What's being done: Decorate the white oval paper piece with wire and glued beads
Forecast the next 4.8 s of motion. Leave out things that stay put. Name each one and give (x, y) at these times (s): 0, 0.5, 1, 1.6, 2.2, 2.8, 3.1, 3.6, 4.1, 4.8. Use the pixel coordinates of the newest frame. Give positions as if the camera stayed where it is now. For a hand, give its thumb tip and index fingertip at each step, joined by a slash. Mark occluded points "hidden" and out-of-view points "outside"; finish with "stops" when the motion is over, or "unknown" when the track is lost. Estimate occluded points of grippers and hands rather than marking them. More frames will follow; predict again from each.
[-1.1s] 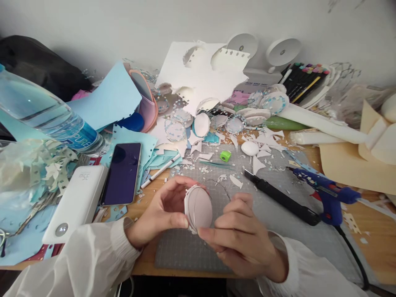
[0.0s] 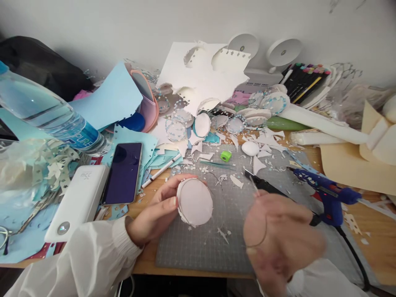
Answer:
white oval paper piece: (195, 201) (199, 210) (197, 200) (187, 207) (196, 216) (195, 210) (195, 201) (193, 200) (187, 199) (217, 205)
thin silver wire: (256, 194) (241, 219) (202, 235) (193, 217) (198, 227) (204, 219) (193, 208) (207, 217) (193, 214) (184, 227)
left hand: (178, 200)/(196, 179) (181, 212)/(200, 182) (188, 197)/(196, 196) (182, 198)/(185, 210) (190, 211)/(194, 213) (194, 208)/(202, 207) (195, 204)/(196, 208) (201, 204)/(201, 204) (191, 203)/(190, 203) (175, 174)/(177, 188)
right hand: (211, 231)/(207, 212) (217, 210)/(211, 213) (206, 212)/(211, 211) (234, 186)/(232, 211) (220, 225)/(218, 236) (204, 230)/(210, 218) (201, 220)/(211, 214) (205, 212)/(203, 210) (230, 190)/(226, 194) (224, 198)/(222, 208)

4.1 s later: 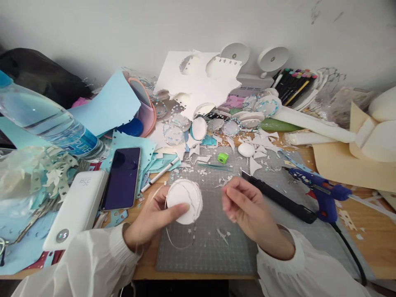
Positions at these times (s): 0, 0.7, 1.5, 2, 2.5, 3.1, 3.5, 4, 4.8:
white oval paper piece: (185, 201) (214, 206) (208, 209) (203, 210) (199, 217) (203, 218) (198, 216) (196, 213) (198, 203)
thin silver wire: (192, 216) (183, 229) (202, 247) (193, 242) (184, 247) (196, 243) (190, 240) (190, 249) (198, 208)
left hand: (189, 205)/(189, 205) (173, 177)/(175, 190) (194, 214)/(190, 213) (189, 207)/(179, 215) (188, 212)/(175, 220) (182, 204)/(181, 213) (184, 202)/(172, 220) (186, 204)/(169, 221) (182, 191)/(174, 217)
right hand: (227, 191)/(223, 195) (221, 199)/(220, 209) (213, 206)/(217, 217) (219, 209)/(213, 217) (223, 191)/(233, 223) (218, 212)/(220, 228) (215, 210)/(218, 226) (213, 215)/(220, 221) (212, 200)/(216, 211)

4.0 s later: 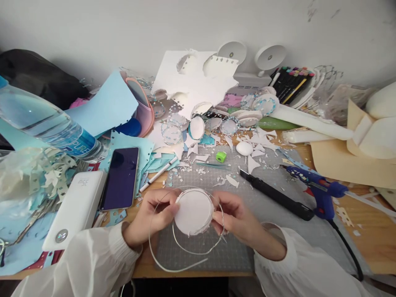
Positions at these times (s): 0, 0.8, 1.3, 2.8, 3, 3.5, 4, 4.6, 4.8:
white oval paper piece: (194, 211) (196, 201) (214, 174) (208, 180) (206, 183) (198, 191) (200, 191) (205, 191) (207, 191)
thin silver wire: (187, 247) (196, 207) (205, 178) hidden hidden hidden (204, 192) (212, 192) (214, 192)
left hand: (183, 203)/(167, 220) (180, 190)/(173, 216) (137, 173)/(122, 161) (104, 159)/(103, 156) (73, 166)/(102, 159) (135, 167)/(114, 161) (138, 167)/(112, 155) (142, 169)/(118, 159) (140, 170)/(118, 159)
right hand: (210, 213)/(218, 219) (210, 198)/(214, 210) (223, 177)/(227, 186) (219, 182)/(223, 191) (217, 184)/(221, 194) (209, 189)/(216, 199) (209, 190)/(213, 198) unknown

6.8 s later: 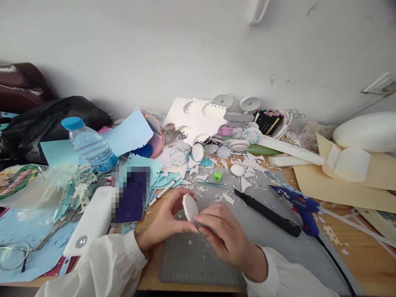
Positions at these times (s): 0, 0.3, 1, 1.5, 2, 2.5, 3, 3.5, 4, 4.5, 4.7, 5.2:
white oval paper piece: (191, 209) (194, 210) (194, 210) (192, 211) (188, 217) (186, 224) (193, 222) (193, 222) (193, 222) (190, 228) (199, 231) (203, 231)
thin silver wire: (201, 213) (199, 213) (196, 216) (199, 220) (186, 243) (182, 249) hidden hidden hidden (183, 239) (196, 255) (195, 253)
left hand: (199, 232)/(194, 197) (193, 228)/(199, 200) (190, 215)/(200, 200) (191, 227)/(193, 186) (187, 242)/(188, 189) (183, 242)/(180, 196) (183, 251)/(188, 197) (210, 255)/(216, 245) (170, 236)/(174, 199) (186, 247)/(188, 214) (190, 259)/(194, 221) (191, 263)/(203, 231)
right hand: (206, 232)/(196, 221) (212, 226)/(199, 217) (206, 226)/(192, 223) (242, 202)/(239, 201) (254, 204)/(244, 195) (289, 240)/(268, 220) (270, 218)/(263, 221) (232, 274)/(210, 248) (289, 233)/(284, 243) (205, 226)/(200, 226) (208, 224)/(191, 228) (207, 233)/(199, 215)

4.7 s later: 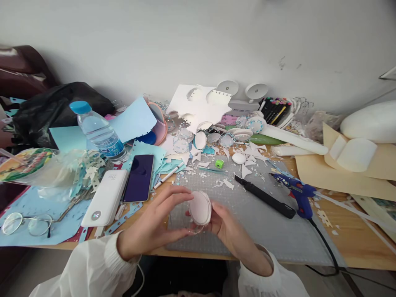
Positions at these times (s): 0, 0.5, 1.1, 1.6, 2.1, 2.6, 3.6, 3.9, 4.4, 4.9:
white oval paper piece: (200, 207) (203, 207) (206, 213) (203, 220) (210, 211) (202, 217) (201, 212) (200, 213) (233, 201) (226, 204)
thin silver wire: (197, 227) (196, 224) (195, 221) (194, 224) (214, 217) (202, 233) hidden hidden (235, 207) (228, 208)
left hand: (191, 230)/(195, 199) (192, 233)/(203, 206) (204, 255)/(209, 198) (200, 247)/(207, 202) (185, 268)/(191, 185) (197, 256)/(205, 190) (206, 217)/(208, 201) (206, 218)/(213, 206) (153, 169)/(137, 163) (152, 167)/(133, 163)
right hand: (208, 202)/(193, 206) (207, 210)/(200, 196) (201, 231)/(205, 195) (202, 237)/(205, 200) (211, 216)/(204, 199) (208, 206)/(193, 208) (212, 208)/(201, 199) (209, 211)/(202, 198) (243, 197)/(230, 193) (236, 200)/(226, 201)

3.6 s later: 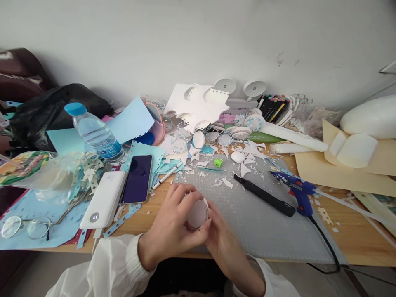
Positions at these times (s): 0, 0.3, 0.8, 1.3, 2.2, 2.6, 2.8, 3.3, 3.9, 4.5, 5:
white oval paper piece: (198, 213) (197, 213) (232, 201) (225, 204) (223, 206) stops
thin silver wire: hidden hidden (234, 206) (227, 208) (225, 210) stops
left hand: (204, 217)/(206, 201) (204, 218)/(210, 206) (151, 170)/(135, 164) (151, 168)/(131, 164) (123, 170)/(134, 170) (122, 172)/(134, 170) (128, 174)/(137, 171) (126, 169)/(135, 167) (127, 170)/(136, 167) (130, 173)/(138, 168) (129, 183)/(139, 176)
right hand: (209, 208)/(199, 199) (207, 211)/(201, 198) (242, 196)/(229, 192) (235, 200)/(225, 200) (232, 201)/(224, 201) stops

